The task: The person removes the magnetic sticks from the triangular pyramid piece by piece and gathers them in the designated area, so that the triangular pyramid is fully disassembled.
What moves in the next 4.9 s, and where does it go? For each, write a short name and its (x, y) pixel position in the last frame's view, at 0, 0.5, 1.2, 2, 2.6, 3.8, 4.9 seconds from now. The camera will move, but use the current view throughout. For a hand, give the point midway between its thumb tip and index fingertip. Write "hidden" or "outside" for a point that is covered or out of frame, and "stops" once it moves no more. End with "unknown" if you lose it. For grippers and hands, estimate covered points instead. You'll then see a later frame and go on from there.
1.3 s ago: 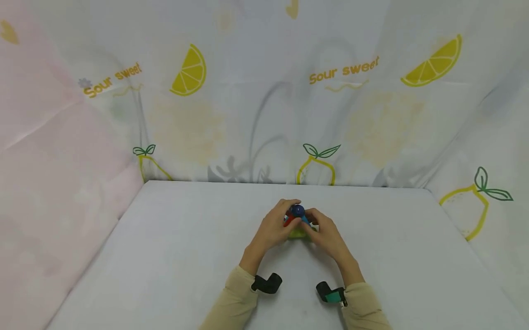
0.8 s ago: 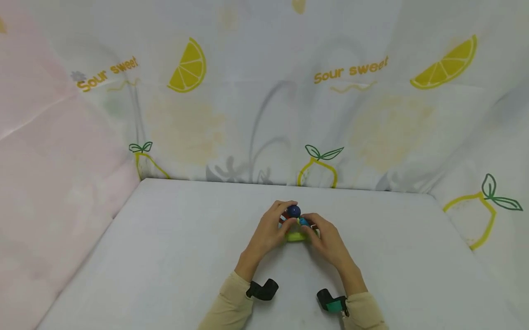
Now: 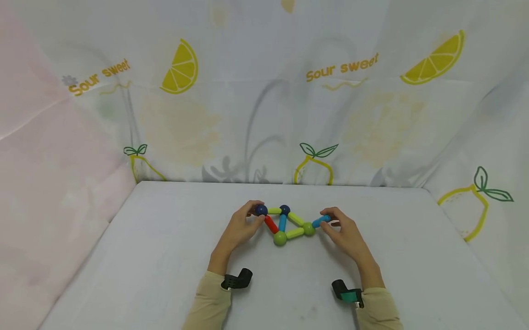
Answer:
dark blue ball: (261, 211) (258, 220) (262, 223) (264, 228) (264, 230) (251, 213) (262, 193)
green ball: (280, 238) (280, 238) (280, 238) (280, 238) (280, 238) (280, 238) (298, 243)
red magnetic stick: (271, 225) (269, 229) (275, 232) (278, 236) (278, 238) stops
lime magnetic stick: (274, 211) (272, 215) (270, 219) (278, 217) (281, 221) stops
light blue magnetic stick: (322, 221) (325, 230) (337, 239) stops
left hand: (259, 211) (255, 220) (260, 225) (261, 230) (262, 231) (249, 212) (259, 192)
right hand: (317, 219) (323, 231) (266, 216) (269, 217) (269, 239) (270, 241) (287, 240)

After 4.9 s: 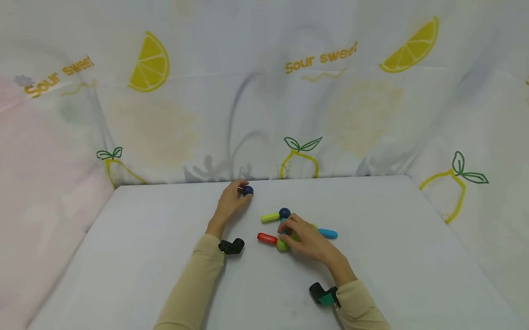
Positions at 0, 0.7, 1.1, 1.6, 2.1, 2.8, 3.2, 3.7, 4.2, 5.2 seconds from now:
green ball: (283, 245) (282, 244) (282, 244) (280, 244) (280, 244) (278, 247) (281, 248) (281, 250) (287, 259) (287, 259)
red magnetic stick: (267, 238) (267, 238) (267, 239) (265, 242) (265, 243) (257, 245) (240, 229) (228, 218) stops
left hand: (244, 190) (242, 207) (264, 238) (267, 246) (268, 247) (260, 247) (244, 231) (230, 218) (241, 211) (269, 227)
right hand: (275, 238) (273, 244) (273, 244) (273, 244) (272, 244) (271, 247) (273, 248) (274, 251) (277, 225) (277, 222)

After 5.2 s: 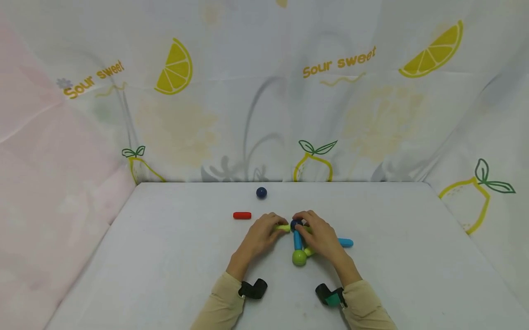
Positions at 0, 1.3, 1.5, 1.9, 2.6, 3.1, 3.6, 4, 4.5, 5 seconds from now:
lime magnetic stick: (283, 227) (242, 219) stops
left hand: (282, 228) (242, 219) (241, 220) (240, 222) (281, 222) (295, 227) (292, 225) stops
right hand: (290, 224) (298, 231) (298, 231) (298, 231) (297, 231) (298, 232) (301, 230) (301, 226) (289, 239) (291, 241)

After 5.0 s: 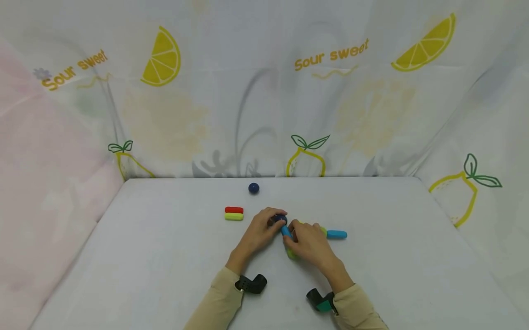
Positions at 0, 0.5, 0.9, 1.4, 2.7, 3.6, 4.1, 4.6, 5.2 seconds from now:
dark blue ball: (280, 220) (273, 209) (266, 188) stops
green ball: (291, 253) (291, 253) hidden hidden (289, 241) (293, 238) (294, 239) (291, 239) (286, 237)
lime magnetic stick: hidden hidden hidden hidden (300, 238) (303, 235) (309, 233) (305, 235) (301, 236)
light blue magnetic stick: (287, 233) (285, 235) (286, 234) (282, 238) (272, 240) (231, 224) stops
light blue magnetic stick: (336, 235) (336, 235) (336, 235) (336, 235) (333, 236) (339, 237) (343, 240) stops
left hand: (281, 219) (274, 206) (267, 188) (267, 189) (272, 242) (228, 226) (229, 223) (242, 217) (285, 240)
right hand: (283, 237) (281, 238) (281, 235) (275, 240) (277, 241) (282, 238) (295, 235) (292, 238) (289, 237)

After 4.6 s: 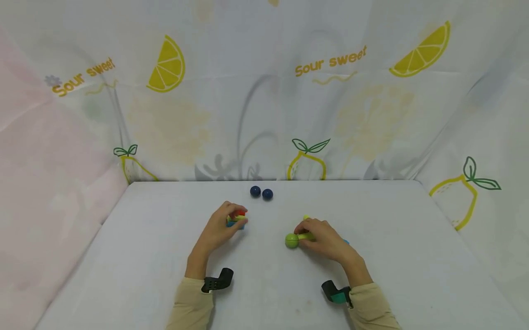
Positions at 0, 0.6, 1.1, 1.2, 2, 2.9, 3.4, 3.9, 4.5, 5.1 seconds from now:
green ball: (292, 241) (287, 239) (278, 231) (279, 226) (282, 193) stops
green ball: hidden hidden hidden hidden hidden (306, 236) (303, 234) (296, 238) stops
lime magnetic stick: (308, 218) (305, 219) (304, 220) (304, 220) (291, 225) (290, 230) (289, 239) (282, 243) stops
lime magnetic stick: (306, 237) (302, 238) (301, 239) (300, 239) (300, 242) (293, 252) (304, 253) (308, 243) (307, 236) (306, 236)
light blue magnetic stick: (345, 242) (343, 243) (341, 244) (341, 243) (330, 237) (330, 235) (313, 223) (290, 221) (284, 225) (282, 229)
left hand: (244, 219) (286, 242) (278, 233) (278, 227) (280, 195) (282, 203) (289, 240) (281, 245) (283, 244) (278, 245)
right hand: (294, 240) (290, 239) (288, 243) (287, 243) (280, 247) (285, 237) (303, 241) (300, 245) (290, 236) (288, 237)

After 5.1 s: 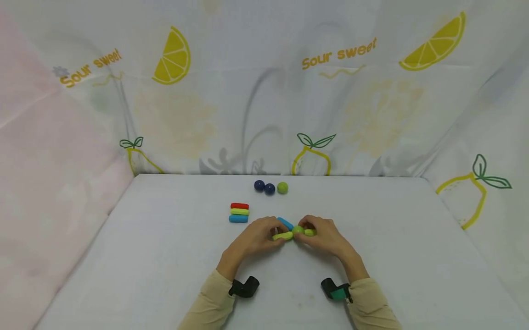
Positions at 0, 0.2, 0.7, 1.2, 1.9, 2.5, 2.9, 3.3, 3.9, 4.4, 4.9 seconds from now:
lime magnetic stick: (283, 237) (275, 238) (246, 227) (238, 225) stops
light blue magnetic stick: (286, 224) (287, 223) (286, 224) (286, 227) (285, 233) (285, 236) (275, 235) (257, 226) (238, 224) (236, 230) (236, 230)
left hand: (281, 240) (273, 240) (243, 230) (234, 227) (274, 227) (284, 238) (275, 238) (255, 229) (237, 227) (234, 232) (245, 229)

